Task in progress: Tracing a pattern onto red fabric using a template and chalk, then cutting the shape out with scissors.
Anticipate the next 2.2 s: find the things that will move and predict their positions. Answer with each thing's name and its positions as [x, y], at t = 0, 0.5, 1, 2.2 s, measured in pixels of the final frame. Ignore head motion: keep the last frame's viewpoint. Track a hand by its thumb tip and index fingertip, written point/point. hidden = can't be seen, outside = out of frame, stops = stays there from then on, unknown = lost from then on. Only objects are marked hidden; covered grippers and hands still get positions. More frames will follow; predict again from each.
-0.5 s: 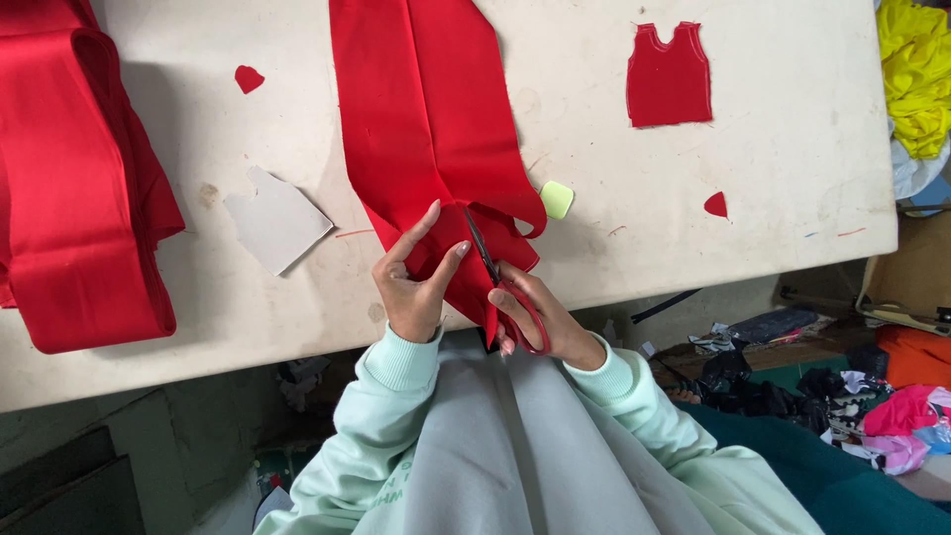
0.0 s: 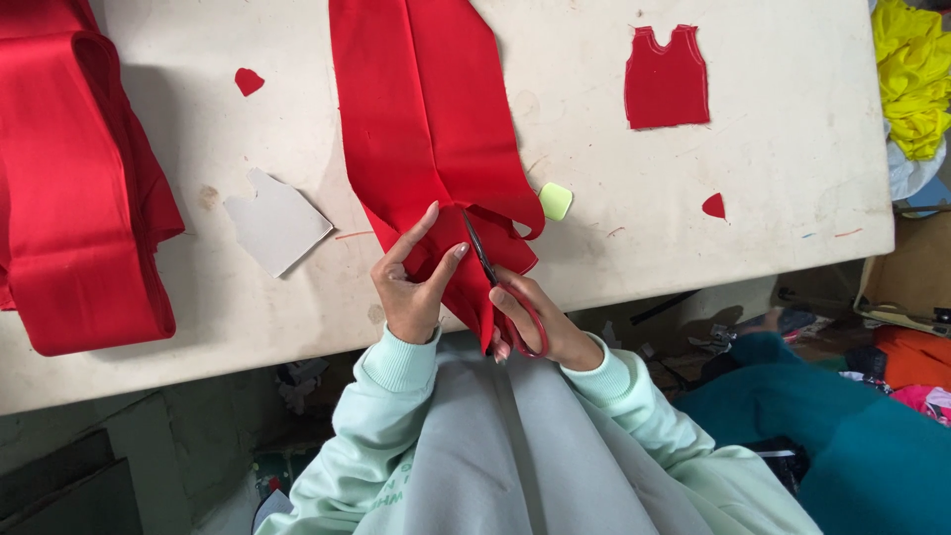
red-handled scissors: [496, 284] [500, 286] [501, 284] [544, 260]
long red fabric strip: [431, 137] [431, 138] [432, 136] [413, 85]
left hand: [467, 245]/[437, 207] [465, 247]/[436, 206] [466, 249]/[439, 209] [374, 120]/[352, 63]
right hand: [493, 286]/[472, 307] [517, 270]/[499, 342] [513, 264]/[501, 339] [512, 276]/[535, 250]

